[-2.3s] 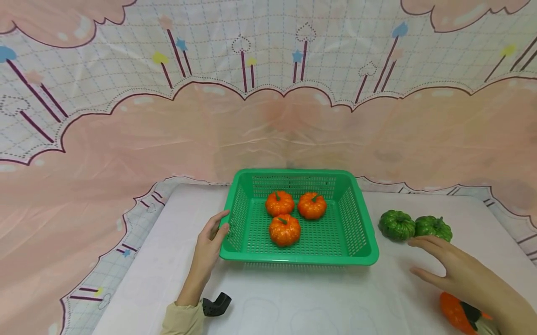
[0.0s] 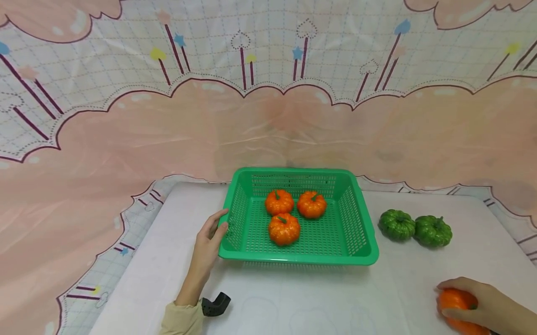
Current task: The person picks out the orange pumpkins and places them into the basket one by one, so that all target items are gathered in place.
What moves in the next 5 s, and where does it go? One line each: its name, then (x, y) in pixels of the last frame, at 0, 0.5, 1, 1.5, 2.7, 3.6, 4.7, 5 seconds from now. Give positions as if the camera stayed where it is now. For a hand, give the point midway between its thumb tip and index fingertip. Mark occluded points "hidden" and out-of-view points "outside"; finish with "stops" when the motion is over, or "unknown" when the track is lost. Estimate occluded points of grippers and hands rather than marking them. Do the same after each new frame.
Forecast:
orange pumpkin: (462, 311) (459, 307) (449, 295) (433, 281) (410, 248) (379, 232) (350, 229) (344, 228)
right hand: (433, 303) (430, 298) (421, 285) (407, 275) (386, 244) (357, 231) (328, 227) (323, 225)

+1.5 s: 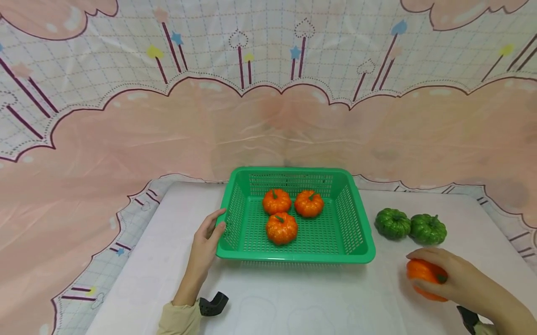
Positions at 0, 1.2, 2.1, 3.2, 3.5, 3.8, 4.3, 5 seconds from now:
orange pumpkin: (429, 278) (406, 246) (377, 231) (347, 228) (341, 227) (337, 227) (328, 228) (322, 228)
right hand: (403, 272) (383, 243) (355, 229) (326, 226) (321, 224) (317, 227) (307, 228) (300, 227)

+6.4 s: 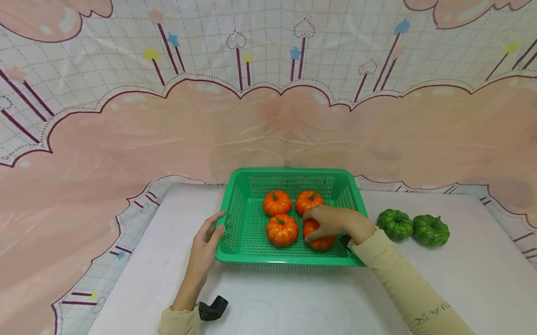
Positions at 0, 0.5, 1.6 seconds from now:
left hand: (219, 217) (220, 217) (223, 204)
right hand: (298, 231) (297, 231) (307, 218)

